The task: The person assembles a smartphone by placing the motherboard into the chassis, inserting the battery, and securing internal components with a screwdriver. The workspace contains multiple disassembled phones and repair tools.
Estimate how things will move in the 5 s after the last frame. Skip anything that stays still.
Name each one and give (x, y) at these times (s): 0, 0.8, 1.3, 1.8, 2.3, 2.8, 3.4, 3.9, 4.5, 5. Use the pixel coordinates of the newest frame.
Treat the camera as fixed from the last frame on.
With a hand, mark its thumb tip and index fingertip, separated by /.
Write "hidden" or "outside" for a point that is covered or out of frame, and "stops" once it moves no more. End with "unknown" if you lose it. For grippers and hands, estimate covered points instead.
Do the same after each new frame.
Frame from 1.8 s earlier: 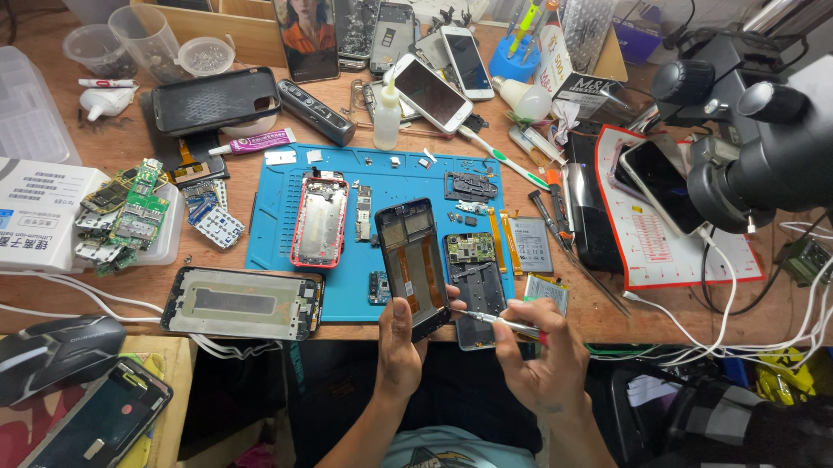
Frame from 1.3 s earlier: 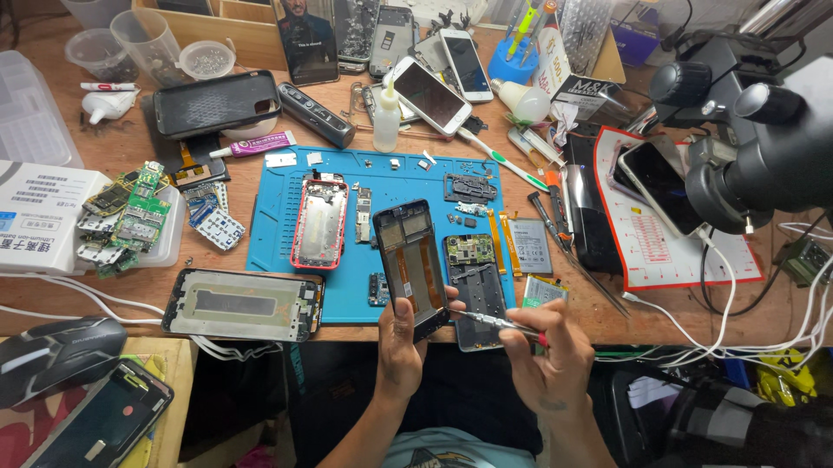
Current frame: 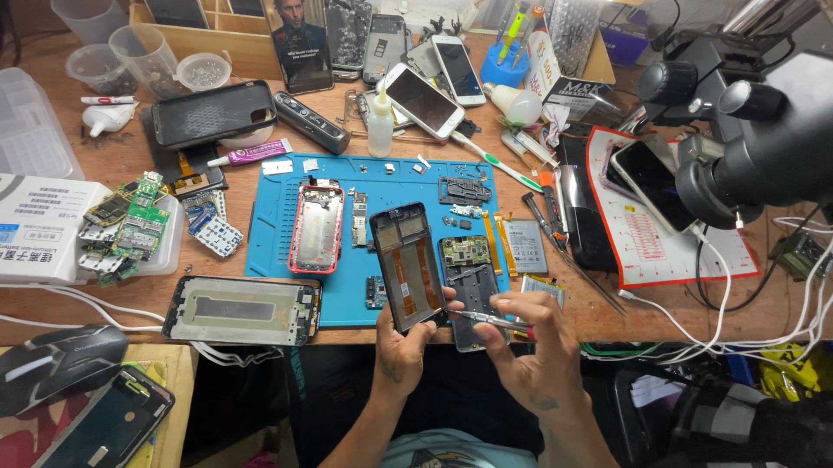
silver precision screwdriver with red cap: (495, 320) (490, 322) (499, 320) (543, 312) (534, 306) (524, 297) (521, 294) (525, 300) (488, 325) (472, 329)
left hand: (427, 326)/(442, 290) (427, 329)/(442, 289) (423, 303)/(444, 292) (387, 294)/(438, 288) (378, 296)/(438, 288) stops
right hand: (481, 333)/(507, 311) (477, 331)/(509, 297) (483, 328)/(541, 285) (525, 318)/(582, 284) (517, 315)/(568, 278) (507, 306)/(558, 270) (506, 304)/(553, 264) (509, 308)/(562, 270) (471, 336)/(527, 290) (454, 342)/(504, 291)

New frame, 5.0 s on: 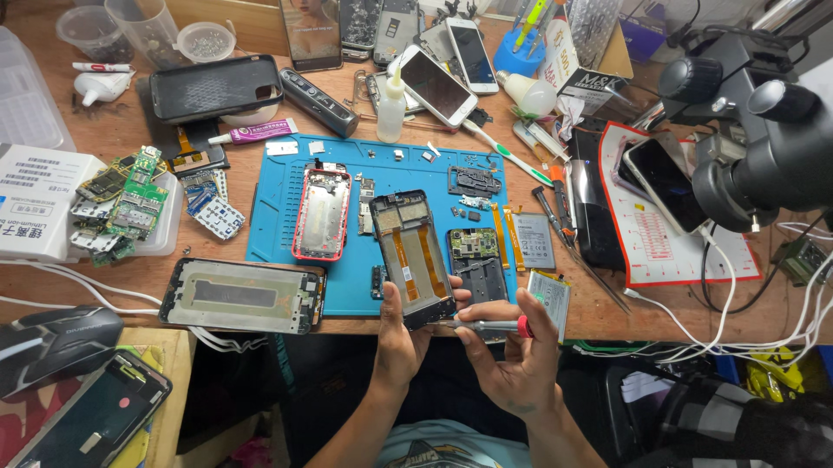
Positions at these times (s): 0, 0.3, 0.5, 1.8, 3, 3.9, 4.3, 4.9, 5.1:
silver precision screwdriver with red cap: (485, 325) (485, 325) (486, 325) (494, 310) (480, 337) (473, 337) (470, 340) (471, 345) (514, 326)
right hand: (464, 336)/(522, 288) (464, 336)/(519, 287) (466, 336)/(523, 289) (467, 327)/(529, 270) (460, 339)/(488, 324) (465, 340)/(475, 314) (457, 338)/(471, 322) (459, 359)/(482, 329) (498, 326)/(521, 305)

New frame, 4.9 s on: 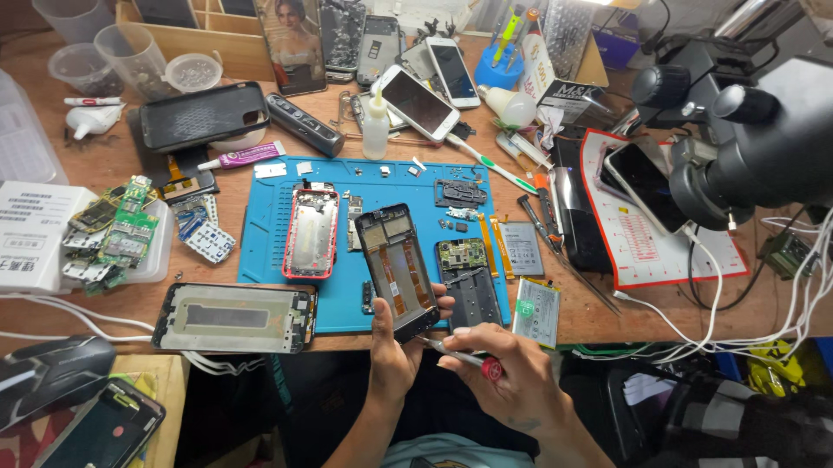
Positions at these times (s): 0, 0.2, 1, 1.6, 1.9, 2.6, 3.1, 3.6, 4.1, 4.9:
black phone chassis with orange flex cables: (397, 273) (397, 273) (399, 269) (396, 272) (398, 273) (414, 278) (412, 276) (414, 277) (415, 277) (407, 274)
silver precision screwdriver with red cap: (459, 355) (503, 335) (514, 299) (518, 298) (514, 299) (519, 307) (513, 310) (518, 313) (514, 313) (518, 329)
left hand: (371, 302)/(429, 286) (375, 302)/(430, 286) (373, 302)/(431, 285) (373, 303)/(431, 286) (374, 301)/(431, 285) (388, 298)/(441, 294) (386, 298)/(445, 295) (387, 299)/(446, 297) (388, 299)/(447, 297) (384, 300)/(439, 288)
right hand: (448, 369)/(468, 338) (488, 335)/(508, 313) (507, 301)/(528, 276) (512, 299)/(534, 271) (509, 299)/(527, 269) (515, 309)/(544, 277) (510, 312)/(539, 279) (515, 316)/(544, 283) (510, 315)/(539, 285) (513, 330)/(547, 302)

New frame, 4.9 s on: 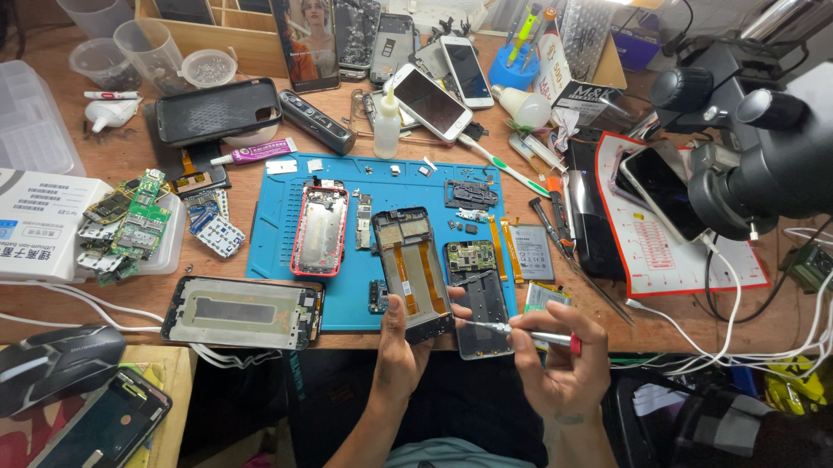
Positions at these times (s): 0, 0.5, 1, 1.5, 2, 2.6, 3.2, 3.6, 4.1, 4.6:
silver precision screwdriver with red cap: (525, 333) (497, 341) (494, 338) (491, 341) (481, 346) (480, 345) (478, 343) (480, 344) (546, 310) (542, 307)
right hand: (520, 334)/(555, 306) (490, 345)/(518, 315) (486, 342)/(514, 311) (482, 342)/(509, 312) (463, 353)/(482, 331) (465, 353)/(486, 334) (462, 351)/(487, 330) (464, 356)/(491, 333) (531, 311)/(559, 290) (530, 308)/(553, 287)

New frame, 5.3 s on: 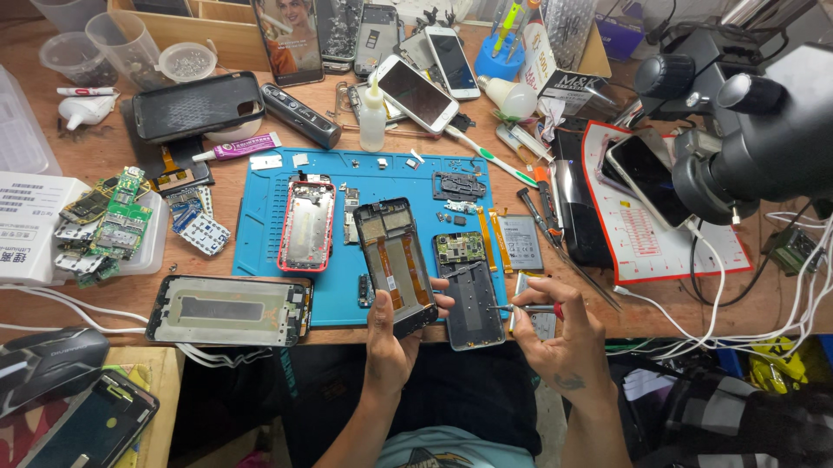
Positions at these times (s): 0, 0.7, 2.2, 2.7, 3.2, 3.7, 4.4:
silver precision screwdriver with red cap: (530, 308) (528, 308) (511, 316) (495, 337) (465, 348) stops
right hand: (518, 310)/(537, 282) (521, 310)/(543, 283) (501, 319)/(532, 293) (479, 341)/(513, 313) (453, 354)/(480, 327) (450, 353)/(473, 327) (449, 352)/(473, 326)

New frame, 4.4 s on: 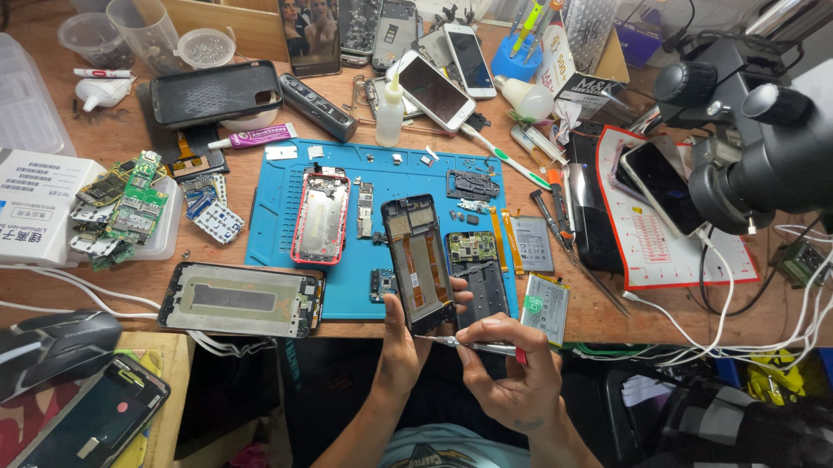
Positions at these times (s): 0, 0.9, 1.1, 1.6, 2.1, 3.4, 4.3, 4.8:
silver precision screwdriver with red cap: (475, 346) (470, 348) (471, 349) (468, 348) (466, 348) (551, 316) stops
left hand: (383, 298)/(453, 280) (381, 301)/(448, 277) (380, 300)/(447, 276) (382, 300)/(446, 277) (381, 302)/(447, 281) (378, 295)/(437, 273) (381, 294)/(443, 277) (384, 293)/(448, 281)
right hand: (464, 350)/(491, 324) (460, 366)/(480, 327) (455, 354)/(478, 331) (460, 360)/(482, 330) (446, 366)/(478, 332) (535, 320)/(568, 294) (533, 321)/(563, 293) (530, 317)/(557, 288)

